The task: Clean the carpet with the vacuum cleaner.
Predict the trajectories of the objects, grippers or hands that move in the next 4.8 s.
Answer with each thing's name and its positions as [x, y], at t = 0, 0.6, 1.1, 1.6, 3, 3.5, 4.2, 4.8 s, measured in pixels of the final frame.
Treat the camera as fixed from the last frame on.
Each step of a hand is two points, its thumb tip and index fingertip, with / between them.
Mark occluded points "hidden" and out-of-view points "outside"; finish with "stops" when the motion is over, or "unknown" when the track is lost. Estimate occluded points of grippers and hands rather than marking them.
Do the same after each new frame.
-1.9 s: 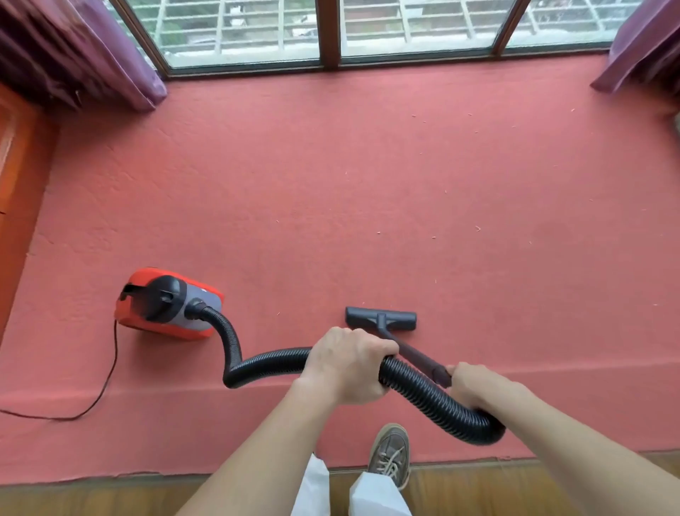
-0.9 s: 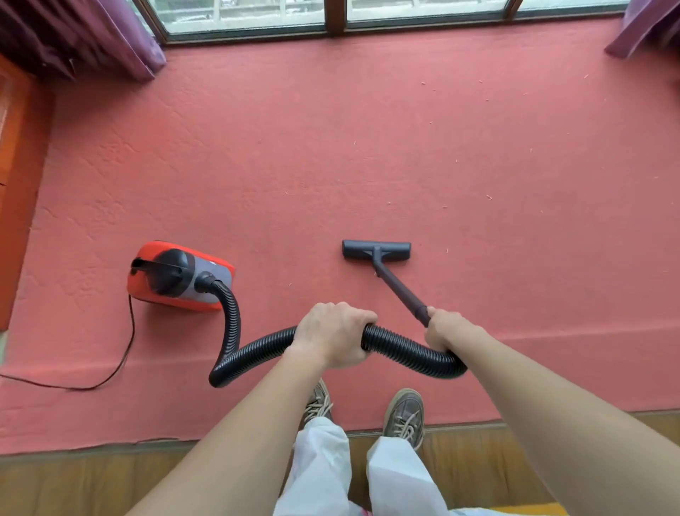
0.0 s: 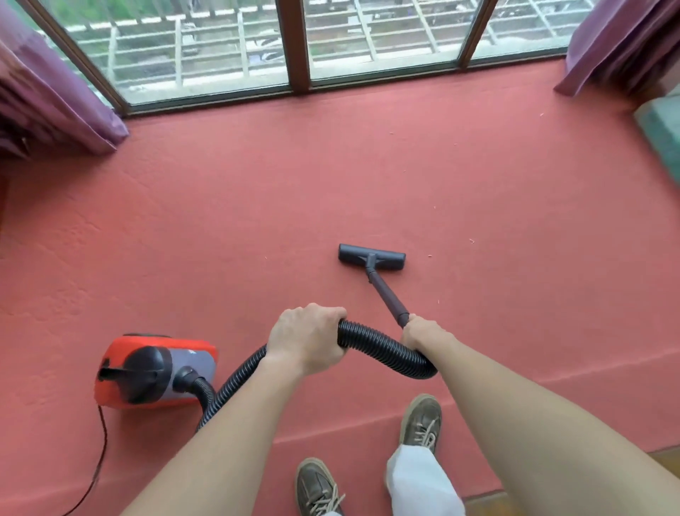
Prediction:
red canister vacuum cleaner with black hose and wand: [389, 298] [470, 308] [446, 249] [354, 175] [371, 150] [358, 159] [248, 182] [198, 191]
left hand: [340, 336]/[332, 330] [431, 330]/[431, 323] [415, 262]/[414, 254] [332, 199]/[327, 193] [340, 174]/[339, 170] [338, 174]/[335, 168] [243, 187]/[234, 185] [191, 199]/[181, 198]
right hand: [406, 342]/[412, 326] [491, 353]/[486, 342] [469, 287]/[463, 281] [389, 203]/[382, 200] [402, 193]/[399, 188] [393, 190]/[389, 190] [295, 198]/[289, 196] [248, 201]/[247, 201]

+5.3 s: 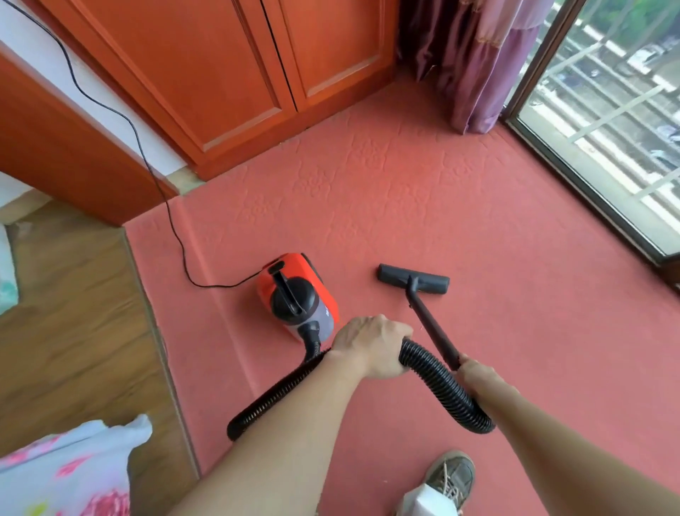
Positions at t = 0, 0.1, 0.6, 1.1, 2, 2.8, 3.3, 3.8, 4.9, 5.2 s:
red canister vacuum cleaner with black hose and wand: [432, 327] [428, 345] [368, 470] outside outside outside outside outside outside outside
left hand: [403, 355]/[397, 346] [395, 381]/[390, 373] [295, 514]/[291, 500] outside outside outside outside outside outside outside
right hand: [452, 378]/[455, 361] [453, 396]/[452, 374] outside/[391, 498] outside outside outside outside outside outside outside

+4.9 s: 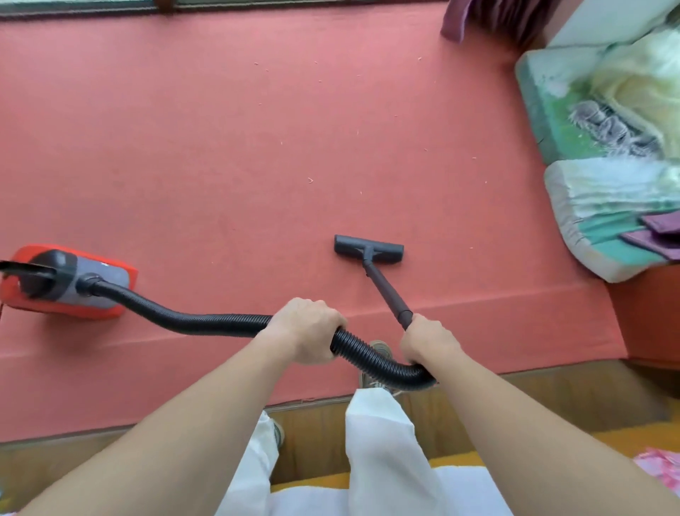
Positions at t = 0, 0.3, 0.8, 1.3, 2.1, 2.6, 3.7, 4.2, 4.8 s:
red canister vacuum cleaner with black hose and wand: [388, 293] [408, 272] [394, 199] [368, 203] [316, 192] [292, 164] [321, 167] [339, 143] [367, 127]
left hand: [335, 346]/[333, 340] [359, 312]/[358, 307] [344, 250]/[338, 247] [324, 254]/[318, 250] [289, 246]/[279, 246] [261, 220]/[257, 219] [296, 199]/[301, 193] [319, 192]/[312, 190] [334, 190]/[329, 190]
right hand: [413, 344]/[413, 326] [430, 317]/[431, 305] [416, 244]/[415, 234] [387, 239]/[390, 229] [350, 221]/[348, 213] [324, 191]/[325, 186] [354, 206]/[354, 191] [365, 187]/[367, 163] [383, 164]/[389, 154]

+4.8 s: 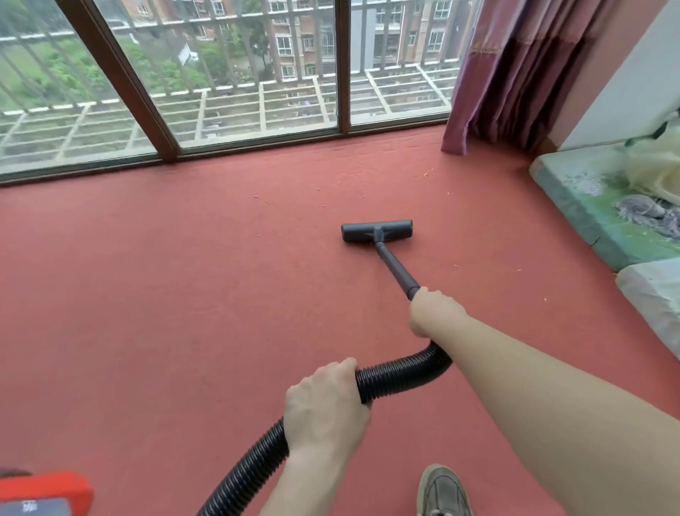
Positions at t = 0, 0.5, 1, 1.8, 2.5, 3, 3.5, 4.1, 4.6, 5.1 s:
red canister vacuum cleaner with black hose and wand: [397, 269] [415, 309] [383, 268] [389, 302] [427, 318] [470, 433] [465, 408] [506, 405] [507, 329] [631, 386]
left hand: [360, 380]/[353, 383] [377, 397]/[384, 392] [365, 366]/[370, 362] [345, 372]/[345, 369] [383, 397]/[378, 393] outside [424, 501]/[412, 498] [463, 467]/[458, 463] [458, 403]/[453, 398] [561, 433]/[566, 429]
right hand: [426, 314]/[430, 295] [470, 361]/[460, 336] [414, 310]/[417, 301] [434, 345]/[432, 327] [473, 359]/[468, 342] [553, 491]/[538, 464] [532, 461]/[516, 425] [573, 479]/[560, 442] [520, 377]/[514, 379] [664, 439]/[649, 425]

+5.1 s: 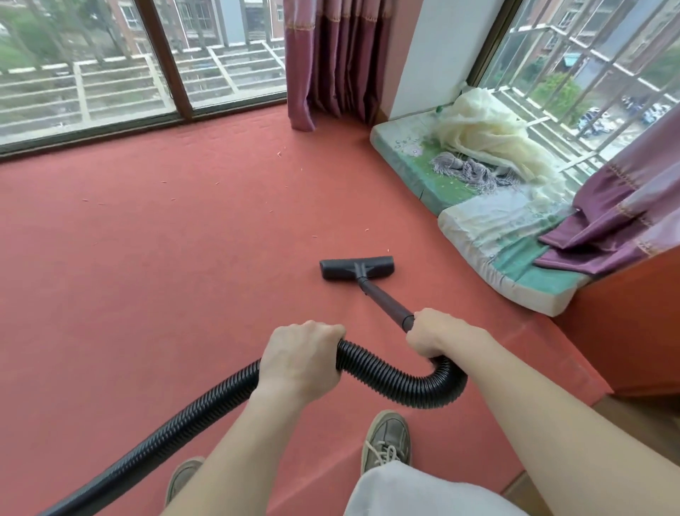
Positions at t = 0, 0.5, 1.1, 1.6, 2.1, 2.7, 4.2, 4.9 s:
red canister vacuum cleaner with black hose and wand: [387, 302] [415, 300] [383, 238] [358, 271] [319, 250] [341, 266] [456, 370] [475, 372]
left hand: [331, 353]/[332, 349] [371, 341]/[373, 337] [342, 315]/[339, 313] [316, 319]/[311, 320] [292, 316]/[289, 316] [313, 335]/[310, 332] [413, 439]/[412, 432] [410, 431]/[409, 424]
right hand: [415, 334]/[415, 328] [446, 334]/[446, 327] [402, 268]/[407, 260] [392, 295]/[397, 291] [356, 274]/[360, 272] [371, 297]/[375, 294] [487, 416]/[487, 404] [506, 433]/[500, 407]

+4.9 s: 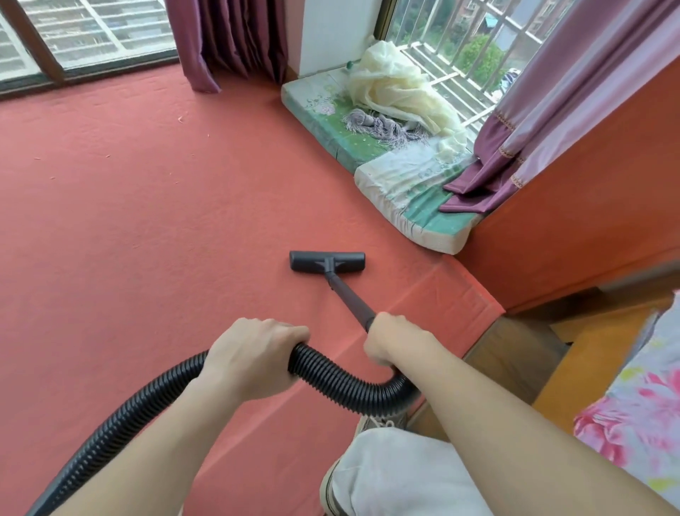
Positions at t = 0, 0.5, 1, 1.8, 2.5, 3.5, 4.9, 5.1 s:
red canister vacuum cleaner with black hose and wand: [353, 302] [368, 318] [285, 239] [102, 240] [102, 141] [167, 44] outside [6, 33]
left hand: [292, 362]/[289, 356] [296, 369]/[300, 355] [240, 319]/[233, 315] [40, 296]/[33, 294] [94, 214]/[73, 211] [129, 63]/[114, 48] outside outside
right hand: [382, 349]/[383, 331] [397, 362]/[399, 343] [313, 270]/[322, 268] [185, 250]/[195, 251] [169, 169]/[169, 164] [226, 82]/[224, 91] [123, 21]/[127, 45] [73, 46]/[76, 65]

